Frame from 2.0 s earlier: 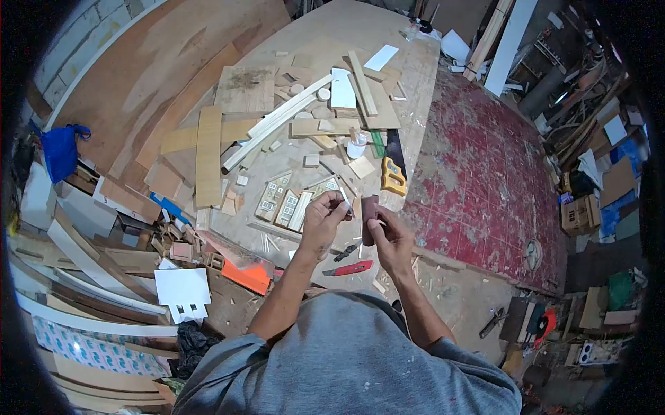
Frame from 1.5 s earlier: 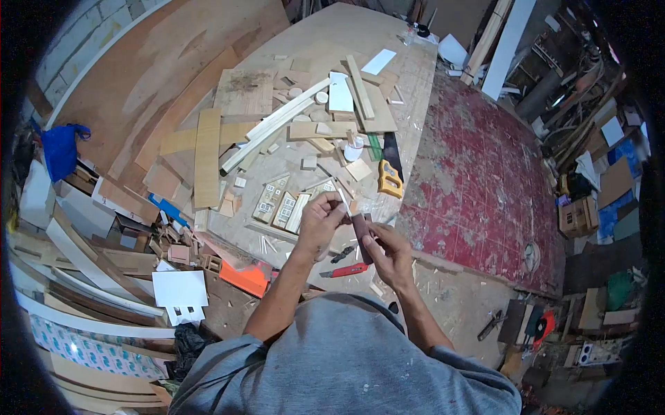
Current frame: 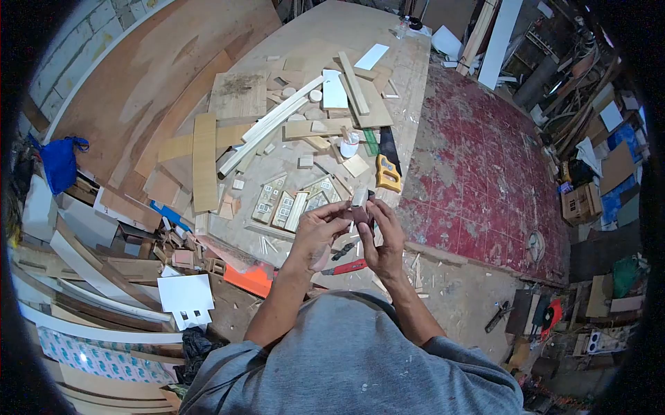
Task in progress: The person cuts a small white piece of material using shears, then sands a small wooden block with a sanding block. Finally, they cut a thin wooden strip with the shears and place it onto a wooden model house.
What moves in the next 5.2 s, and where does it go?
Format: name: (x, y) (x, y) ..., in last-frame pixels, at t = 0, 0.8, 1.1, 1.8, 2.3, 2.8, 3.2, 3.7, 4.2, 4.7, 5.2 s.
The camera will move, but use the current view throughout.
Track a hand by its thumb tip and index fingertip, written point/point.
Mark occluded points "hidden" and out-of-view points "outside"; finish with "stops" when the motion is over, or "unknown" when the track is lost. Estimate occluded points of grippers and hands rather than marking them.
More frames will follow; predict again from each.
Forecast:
dark red sanding block: (361, 209) (371, 218) (367, 220) (362, 219) (378, 202) (388, 181) (373, 214) (369, 216) (365, 210) (364, 219) (363, 223)
small thin white piece: (350, 211) (353, 215) (358, 215) (357, 220) (357, 223) (355, 217) (356, 210) hidden hidden hidden hidden
left hand: (348, 214)/(353, 207) (352, 218)/(353, 208) (358, 220)/(358, 205) (355, 213)/(359, 195) (353, 228)/(362, 210) (349, 222)/(355, 205) (354, 219)/(355, 208) stops
right hand: (363, 224)/(371, 203) (375, 222)/(377, 204) (373, 223)/(371, 208) (368, 216)/(371, 198) (380, 214)/(376, 193) (395, 202)/(397, 184) (377, 220)/(380, 199) (373, 222)/(375, 202) (370, 211)/(370, 196) (369, 222)/(371, 208) (368, 225)/(372, 207)

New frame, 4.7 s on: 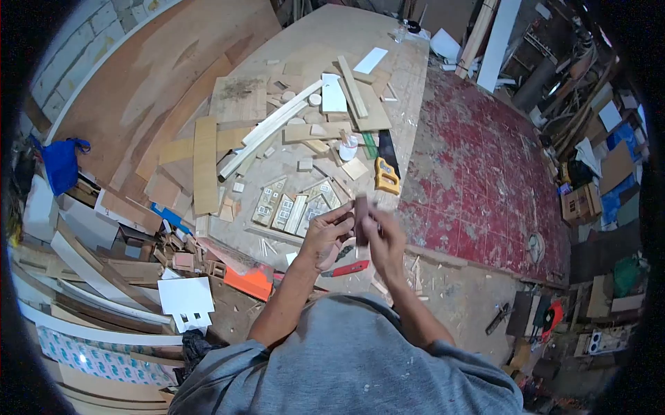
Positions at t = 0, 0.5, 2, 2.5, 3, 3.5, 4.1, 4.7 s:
dark red sanding block: (362, 220) (360, 224) (364, 214) (366, 223) (359, 219) (365, 236) (363, 229) (370, 206)
left hand: (352, 222)/(354, 203) (353, 219)/(356, 201) (353, 233)/(355, 224) (355, 232)/(357, 221) (350, 234)/(352, 224) (353, 226)/(354, 212) (355, 221)/(357, 204) (358, 220)/(360, 204)
right hand: (366, 223)/(368, 209) (365, 225)/(369, 208) (375, 233)/(369, 216) (377, 243)/(359, 215) (373, 240)/(357, 216) (369, 237)/(368, 220) (372, 225)/(371, 210) (374, 208)/(374, 194)

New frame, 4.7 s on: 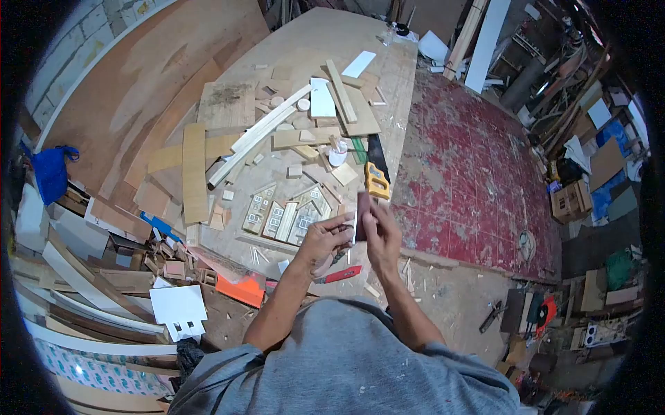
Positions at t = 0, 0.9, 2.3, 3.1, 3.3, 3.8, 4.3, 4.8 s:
dark red sanding block: (363, 215) (357, 226) (358, 239) (356, 240) (352, 216) (353, 206) (340, 213) (349, 210)
small thin white piece: (354, 226) hidden (342, 206) (341, 206) (344, 211) (334, 210) (324, 209) (314, 208)
left hand: (351, 229)/(352, 212) (348, 215)/(352, 197) (339, 213)/(341, 206) (340, 216)/(340, 204) (345, 221)/(345, 207) (346, 223)/(347, 198) (332, 207)/(332, 192) (316, 209)/(312, 194)
right hand: (367, 217)/(367, 202) (360, 229)/(364, 212) (359, 235)/(361, 218) (361, 240)/(361, 224) (359, 220)/(360, 206) (357, 206)/(358, 193) (343, 212)/(345, 196) (358, 201)/(351, 192)

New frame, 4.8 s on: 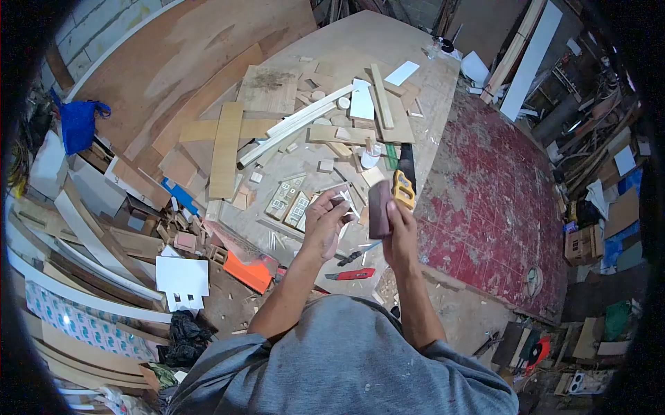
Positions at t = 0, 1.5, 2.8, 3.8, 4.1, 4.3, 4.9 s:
small thin white piece: (346, 202) (369, 237) (365, 213) (363, 209) (365, 207) (367, 207) (362, 208)
left hand: (348, 203)/(347, 188) (365, 234)/(372, 224) (358, 219)/(360, 211) (359, 214)/(361, 202) stops
right hand: (389, 203)/(383, 193) (396, 231)/(387, 218) (392, 221)/(403, 194) (380, 221)/(389, 201) (383, 220)/(391, 199) (386, 217)/(394, 197) (378, 227)/(381, 207)

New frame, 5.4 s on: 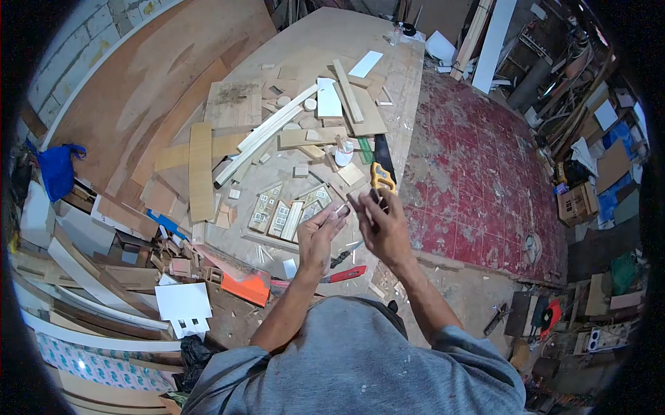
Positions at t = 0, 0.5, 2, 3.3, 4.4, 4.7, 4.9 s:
dark red sanding block: (365, 205) (366, 201) (353, 220) (352, 201) (349, 198) (364, 195) (354, 204)
small thin white piece: (340, 209) (343, 204) (318, 192) (344, 208) (341, 225) (339, 208) (339, 211)
left hand: (332, 214)/(335, 203) (337, 212)/(340, 198) (331, 198)/(322, 186) (345, 214)/(345, 198) (335, 222)/(341, 204) (338, 217)/(337, 204) (339, 215)/(339, 206)
right hand: (364, 213)/(364, 196) (364, 210)/(364, 190) (355, 219)/(353, 200) (356, 200)/(357, 187) (364, 216)/(352, 201) (371, 203)/(372, 180) (362, 210)/(364, 188)

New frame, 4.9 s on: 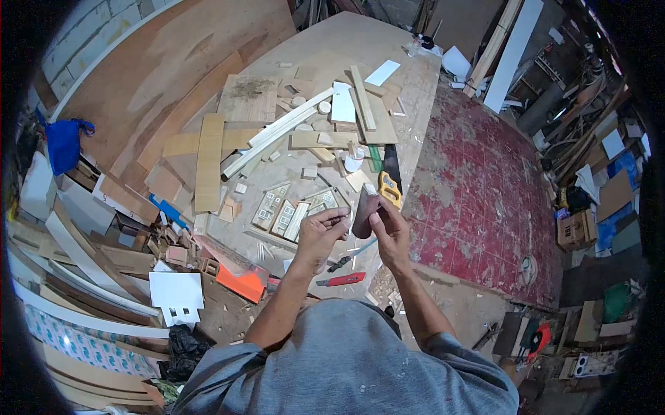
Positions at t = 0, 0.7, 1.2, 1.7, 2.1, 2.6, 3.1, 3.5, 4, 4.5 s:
dark red sanding block: (365, 212) (361, 245) (369, 209) (356, 223) (368, 221) (307, 295) (267, 284) (264, 282) (272, 285) (299, 289)
small thin white piece: (349, 217) (345, 215) (345, 223) (337, 227) (311, 245) (283, 265) (261, 280) (259, 277) (268, 279) (267, 269)
left hand: (349, 221)/(349, 212) (344, 222)/(344, 212) (345, 226)/(348, 219) (338, 232)/(335, 217) (328, 245)/(326, 229) (283, 284)/(281, 276) (257, 273)/(259, 270) (252, 271)/(256, 269) (261, 272)/(265, 269) (254, 263)/(258, 257)
right hand: (372, 218)/(375, 196) (364, 246)/(365, 225) (369, 227)/(367, 205) (360, 239)/(355, 222) (371, 222)/(371, 208) (308, 298)/(308, 282) (271, 295)/(263, 280) (268, 295)/(260, 280) (276, 301)/(268, 285) (304, 305)/(296, 291)

